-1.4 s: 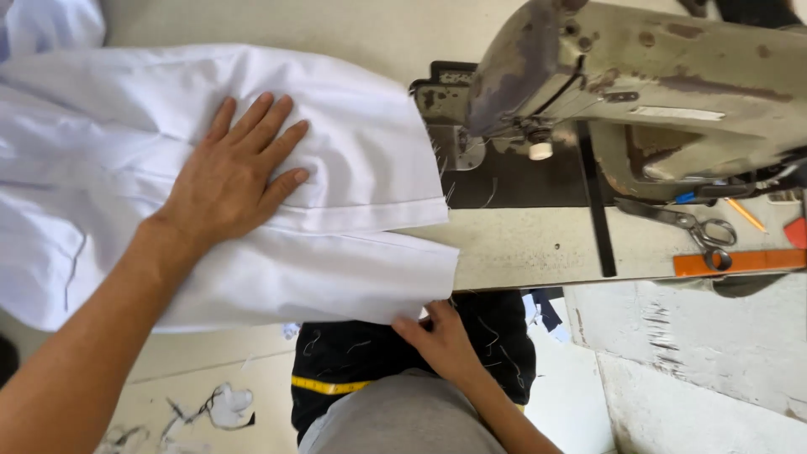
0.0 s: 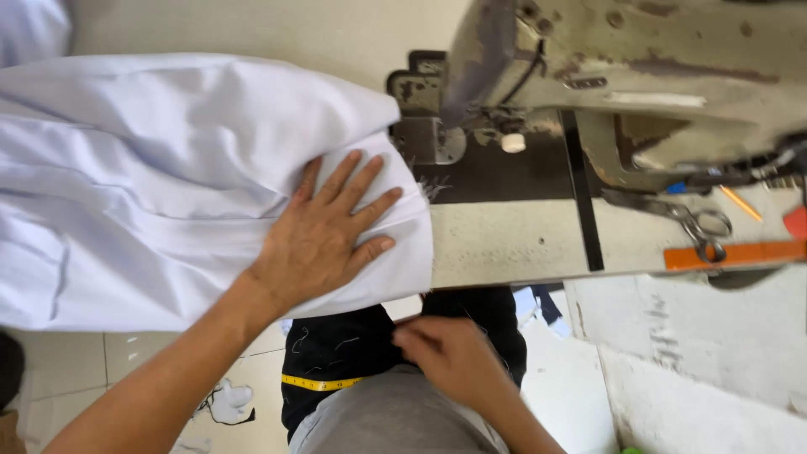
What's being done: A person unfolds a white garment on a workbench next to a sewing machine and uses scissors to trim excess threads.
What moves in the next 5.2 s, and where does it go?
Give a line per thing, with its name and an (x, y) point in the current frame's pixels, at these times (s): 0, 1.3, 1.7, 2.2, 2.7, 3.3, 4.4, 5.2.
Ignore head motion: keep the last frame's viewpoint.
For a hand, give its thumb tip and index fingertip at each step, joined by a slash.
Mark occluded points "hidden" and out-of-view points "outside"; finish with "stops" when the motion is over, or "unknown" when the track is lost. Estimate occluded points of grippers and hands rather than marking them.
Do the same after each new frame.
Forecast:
white garment: (202, 189) (171, 183) (221, 177) (239, 179) (254, 178) (214, 186) (245, 174) (242, 182)
left hand: (393, 240)/(402, 188) (269, 178)/(262, 130) (282, 186)/(256, 130) (407, 220)/(400, 216) (412, 219)/(412, 220) (285, 197)/(275, 138) (395, 207)/(395, 209) (398, 231)/(403, 224)
right hand: (398, 327)/(398, 324) (318, 264)/(340, 193) (337, 257)/(388, 184) (409, 280)/(427, 241) (413, 277)/(430, 238) (408, 258)/(421, 205) (436, 294)/(443, 263) (414, 270)/(427, 227)

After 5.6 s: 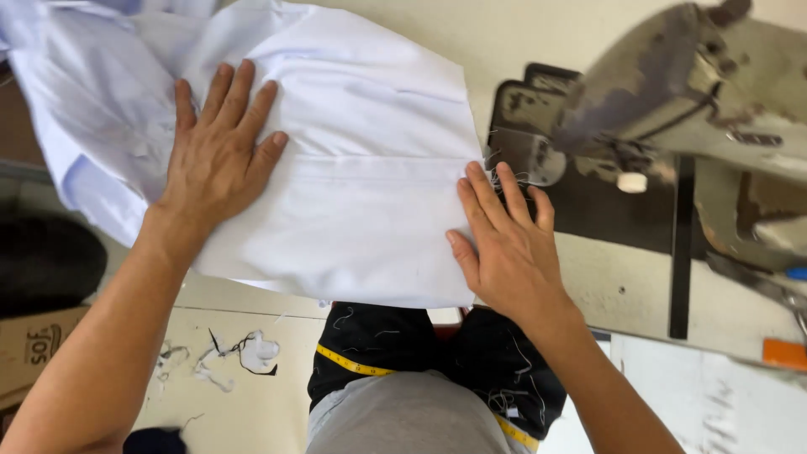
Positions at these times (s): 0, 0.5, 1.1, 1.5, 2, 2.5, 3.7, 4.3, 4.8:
white garment: (246, 151) (227, 144) (282, 145) (278, 139) (286, 121) (286, 118) (370, 143) (292, 152) (290, 156)
metal scissors: (769, 290) (769, 290) (769, 290) (769, 290) (769, 290) (769, 290) (769, 290) (784, 298) (618, 390)
left hand: (286, 138)/(279, 87) (389, 156)/(402, 103) (421, 199)/(427, 130) (419, 201)/(425, 132) (431, 159)/(431, 163) (432, 168)/(429, 171) (447, 200)/(456, 137) (447, 231)/(451, 138) (446, 215)/(447, 123)
right hand: (448, 232)/(460, 183) (431, 214)/(439, 163) (427, 315)/(414, 332) (456, 293)/(461, 302) (439, 225)/(456, 191) (440, 224)/(458, 188) (434, 237)/(467, 174) outside outside/(627, 440)

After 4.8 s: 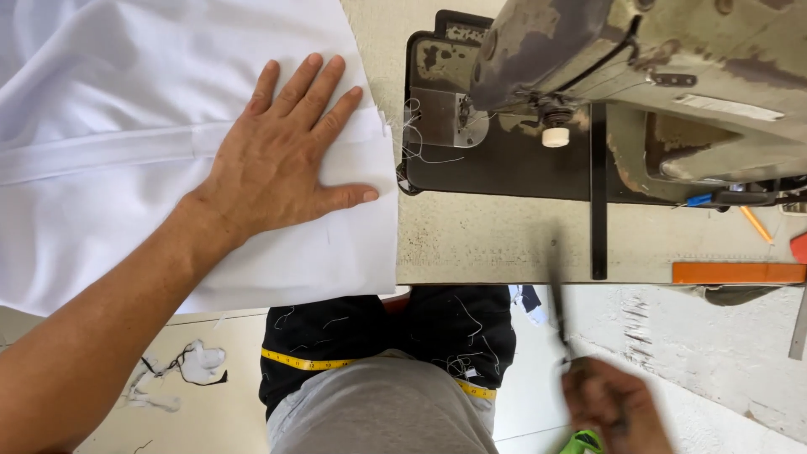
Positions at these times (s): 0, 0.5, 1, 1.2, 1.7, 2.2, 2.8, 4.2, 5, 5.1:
white garment: (164, 151) (157, 134) (137, 125) (144, 137) (145, 146) (148, 150) (169, 165) (180, 172) stops
metal scissors: (562, 334) (408, 297) (412, 300) (406, 285) (410, 283) (406, 274) (446, 350) (417, 309) (405, 279) (407, 280)
left hand: (375, 196)/(359, 89) (370, 196)/(352, 86) (370, 203)/(353, 92) (372, 209)/(353, 100) (373, 219)/(355, 109) (374, 229)/(358, 119) (375, 242)/(358, 135) (369, 256)/(351, 145) (367, 265)/(355, 154) (366, 265)/(354, 154)
right hand: (588, 397)/(574, 379) (404, 369)/(408, 374) (406, 358)/(413, 376) (397, 349)/(407, 368) (399, 345)/(418, 367) (395, 338)/(409, 359) (434, 430)/(453, 436) (385, 373)/(420, 389) (371, 341)/(407, 358) (374, 339)/(410, 359)

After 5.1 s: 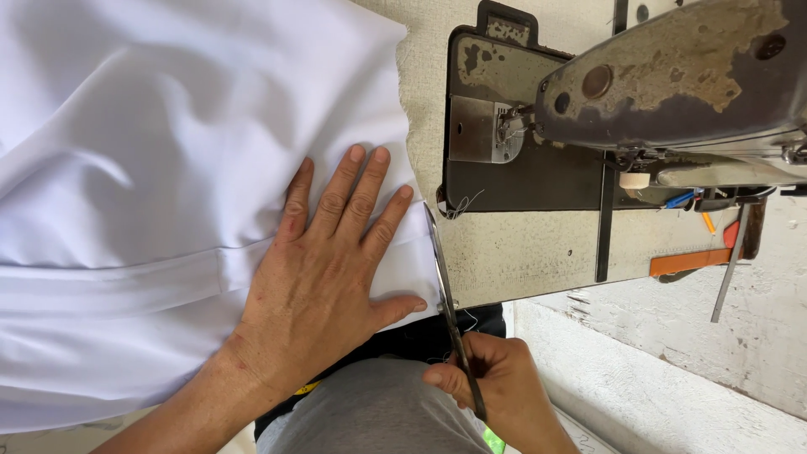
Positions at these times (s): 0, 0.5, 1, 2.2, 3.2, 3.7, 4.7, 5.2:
white garment: (183, 214) (177, 210) (170, 207) (243, 237) (198, 219) (199, 220) (201, 215) (239, 213)
metal scissors: (449, 308) (447, 296) (446, 289) (503, 360) (460, 327) (461, 325) (460, 320) (607, 264)
white fabric scrap with threads: hidden hidden hidden (518, 234) (518, 234) (518, 234) (518, 234) (606, 204)
left hand: (422, 306)/(410, 185) (420, 307)/(411, 184) (423, 309)/(413, 183) (429, 271)/(424, 264) (427, 270)/(398, 199) (426, 269)/(408, 196) (425, 272)/(409, 196) (427, 255)/(426, 241)
right hand: (423, 374)/(458, 388) (419, 360)/(460, 376) (419, 358)/(459, 372) (464, 406)/(482, 425) (434, 388)/(471, 403) (435, 385)/(470, 404) (428, 374)/(479, 404) (557, 296)/(590, 338)

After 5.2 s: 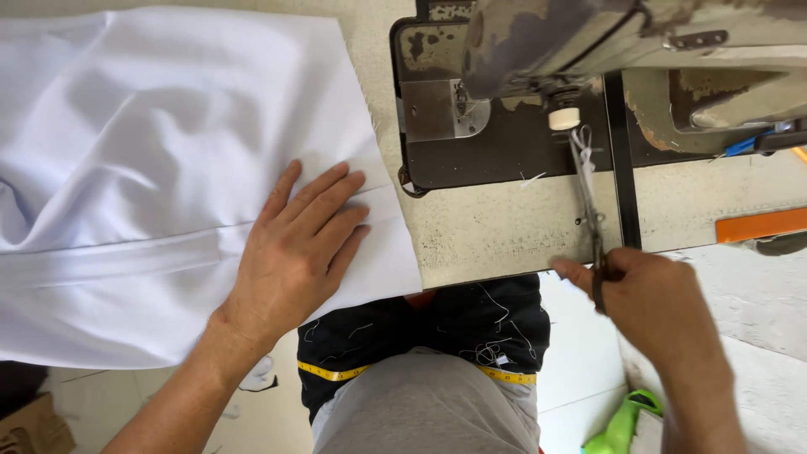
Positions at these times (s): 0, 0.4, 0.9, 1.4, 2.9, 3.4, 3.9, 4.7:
white garment: (177, 195) (220, 185) (226, 187) (187, 196) (133, 227) (99, 247) (97, 275) (100, 281)
metal scissors: (590, 219) (599, 182) (597, 180) (518, 285) (512, 287) (613, 130) (624, 176) (624, 176)
white fabric scrap with threads: (585, 155) (604, 146) (618, 150) stops
left hand: (365, 225)/(363, 212) (370, 225)/(372, 230) (384, 233)/(385, 238) (378, 235)/(375, 240) (373, 253)/(369, 251) (290, 258)/(259, 227) (249, 288)/(206, 253) (355, 317)/(358, 313)
right hand: (552, 264)/(600, 310) (563, 234)/(637, 270) (563, 235)/(639, 262) (515, 340)/(523, 350) (490, 316)/(506, 339) (612, 198)/(636, 186) (431, 298)/(428, 241) (411, 246)/(403, 247)

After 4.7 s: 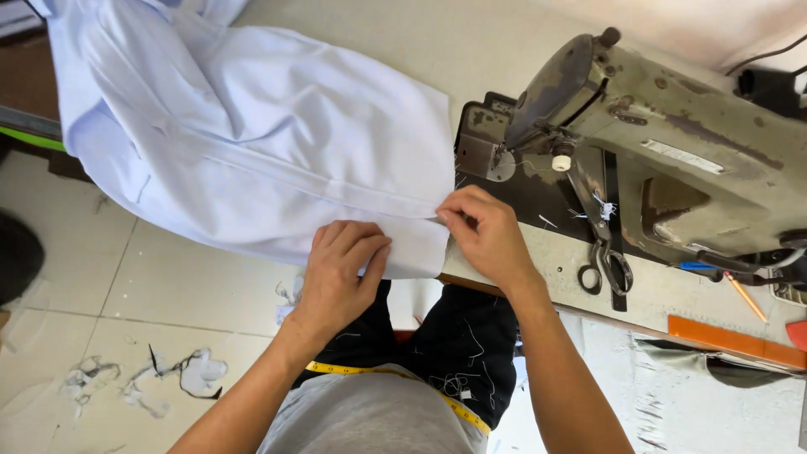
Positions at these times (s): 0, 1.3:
white garment: (258, 139) (238, 133)
left hand: (387, 244)/(391, 240) (373, 178)/(380, 174)
right hand: (442, 214)/(436, 212) (426, 192)/(434, 161)

